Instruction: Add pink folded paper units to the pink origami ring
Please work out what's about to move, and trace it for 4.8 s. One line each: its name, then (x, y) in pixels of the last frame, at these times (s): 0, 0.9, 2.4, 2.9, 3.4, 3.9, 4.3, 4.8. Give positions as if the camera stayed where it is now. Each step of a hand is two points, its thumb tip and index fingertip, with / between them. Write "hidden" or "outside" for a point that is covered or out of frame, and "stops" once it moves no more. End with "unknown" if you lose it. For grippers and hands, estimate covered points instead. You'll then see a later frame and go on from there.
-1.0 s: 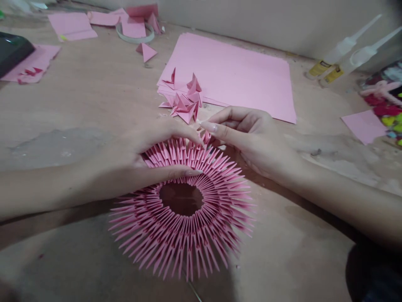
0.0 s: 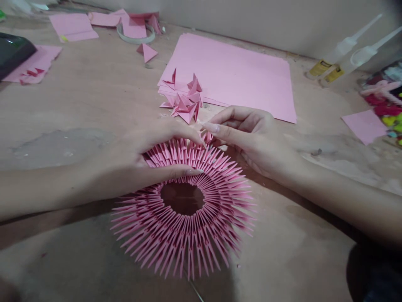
right hand: (192, 124)/(208, 128) (191, 133)/(214, 133) (191, 139)/(207, 139) (194, 126)/(212, 128) (199, 131)/(210, 128) (202, 131)/(214, 127) (202, 131)/(213, 126) (193, 136)/(212, 130)

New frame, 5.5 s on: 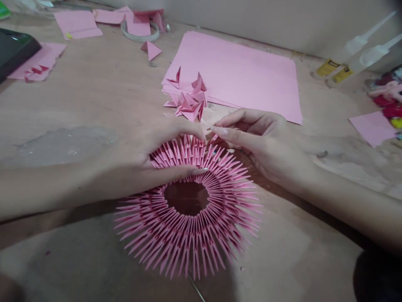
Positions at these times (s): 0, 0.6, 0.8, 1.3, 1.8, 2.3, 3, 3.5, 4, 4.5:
left hand: (201, 161)/(208, 140) (203, 153)/(208, 140) (204, 159)/(206, 142) (202, 158)/(208, 144) (198, 156)/(208, 145) (199, 153)/(208, 143) (203, 152)/(206, 143) (199, 152)/(203, 141) (201, 155)/(205, 144) (198, 153)/(207, 142)
right hand: (199, 132)/(217, 127) (198, 128)/(209, 117) (196, 129)/(208, 118) (196, 132)/(206, 121) (197, 129)/(203, 120) (193, 134)/(200, 120) (192, 136)/(201, 122) (197, 132)/(204, 117) (193, 135)/(202, 119) (193, 136)/(196, 115)

